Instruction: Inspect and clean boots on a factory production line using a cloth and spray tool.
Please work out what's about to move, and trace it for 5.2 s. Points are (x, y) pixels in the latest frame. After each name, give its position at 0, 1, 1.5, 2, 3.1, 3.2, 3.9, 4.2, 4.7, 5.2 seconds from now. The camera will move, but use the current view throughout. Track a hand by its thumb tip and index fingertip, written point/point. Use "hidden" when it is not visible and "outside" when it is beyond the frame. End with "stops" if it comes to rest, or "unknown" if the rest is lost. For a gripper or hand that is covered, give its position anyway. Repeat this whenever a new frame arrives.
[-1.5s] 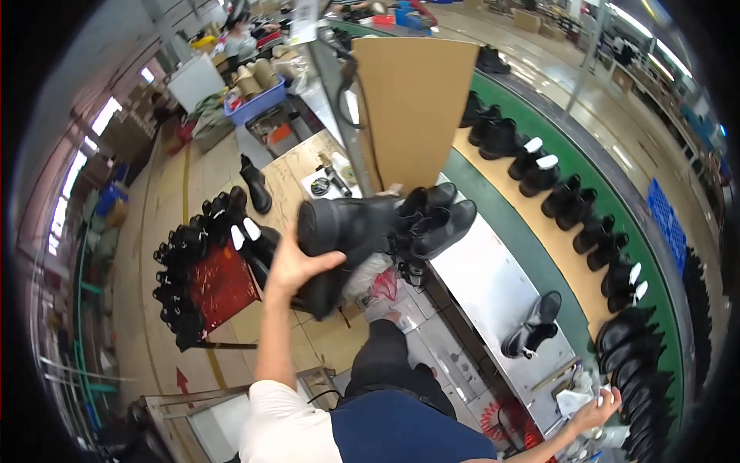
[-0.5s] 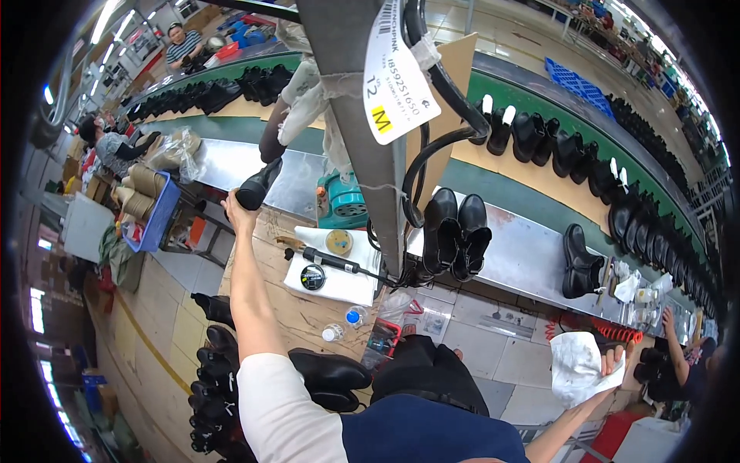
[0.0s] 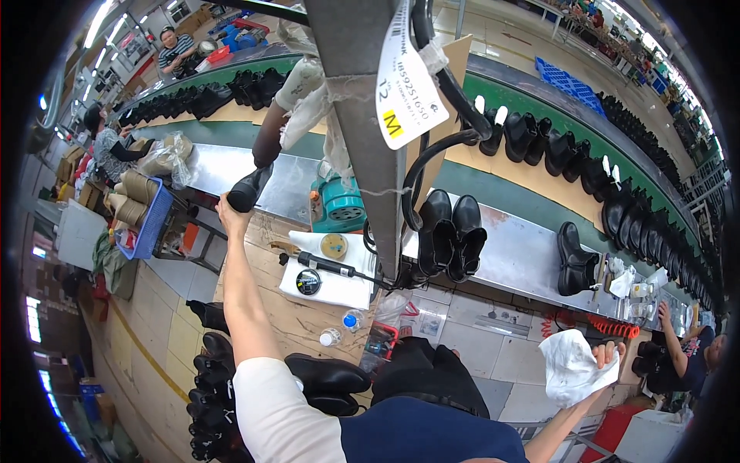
black leather ankle boot: (249, 190) (253, 185) (251, 188) (247, 190) (591, 276) (623, 270) (615, 259) (603, 256) (596, 249) (604, 255)
white cleaning cloth: (572, 367) (569, 374) (568, 372) (565, 368) (614, 360) (611, 361) (626, 325) (621, 323) (641, 319) (640, 323)
clear plastic bottle: hidden hidden hidden hidden (656, 314) (656, 314) (646, 309) (642, 307) (663, 311) (663, 314)
left hand: (251, 210)/(230, 193) (252, 206)/(236, 186) (255, 210)/(232, 191) (253, 211)/(229, 195) (584, 298)/(573, 257) (619, 280)/(610, 247) (609, 271)/(608, 237) (597, 265)/(598, 234) (591, 222)/(588, 222) (599, 222)/(597, 225)
right hand: (616, 353)/(619, 340) (611, 358)/(614, 346) (611, 354)/(611, 342) (609, 351)/(610, 337) (637, 345)/(637, 330) (633, 346)/(633, 333) (645, 316)/(641, 311) (633, 319)/(637, 315) (641, 318)/(653, 312) (643, 321)/(654, 315)

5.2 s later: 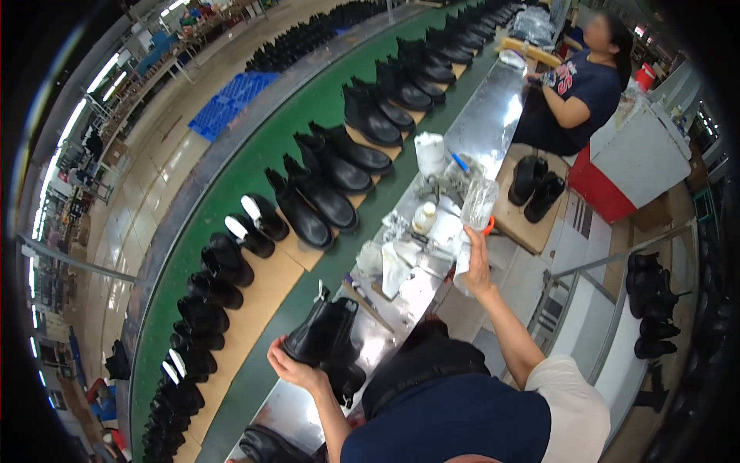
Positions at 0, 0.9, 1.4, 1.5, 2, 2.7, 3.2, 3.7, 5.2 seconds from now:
black leather ankle boot: (324, 333) (351, 343) (368, 353) (370, 353) (374, 354) stops
white cleaning cloth: (462, 265) (389, 336) (415, 346) (418, 346) (420, 346) (420, 350) stops
clear plastic bottle: (479, 203) (437, 229) stops
left hand: (272, 352)/(279, 343) (315, 333)/(325, 329) (355, 343)/(357, 338) (357, 343)/(359, 337) (363, 343)/(364, 338) (366, 345)/(367, 340) stops
right hand: (465, 250)/(467, 227) (367, 331)/(357, 319) (390, 346)/(390, 339) (395, 344)/(393, 340) (398, 342)/(399, 341) (401, 342)/(402, 342) stops

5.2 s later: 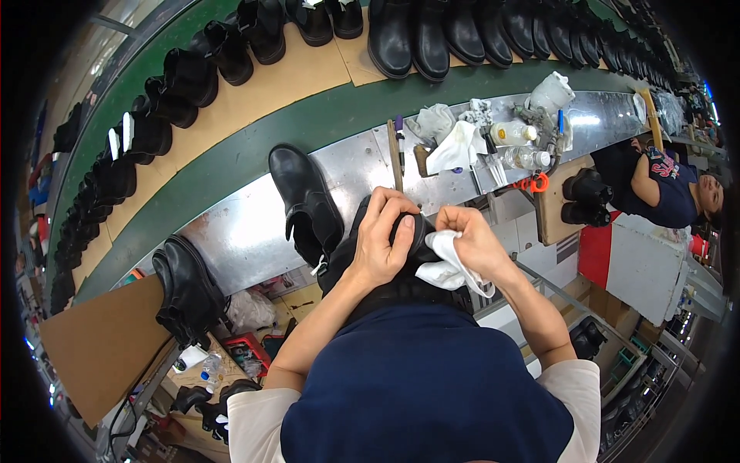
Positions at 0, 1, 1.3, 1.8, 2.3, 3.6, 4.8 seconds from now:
white cleaning cloth: (449, 264) (445, 267) (446, 264) (453, 262) (461, 255) (471, 255) (457, 267)
right hand: (434, 241)/(442, 241) (435, 245)/(443, 243) (436, 245)/(441, 244) (437, 233)/(440, 235) (461, 215)/(462, 213) (451, 247)/(447, 227) (434, 247)/(439, 240)

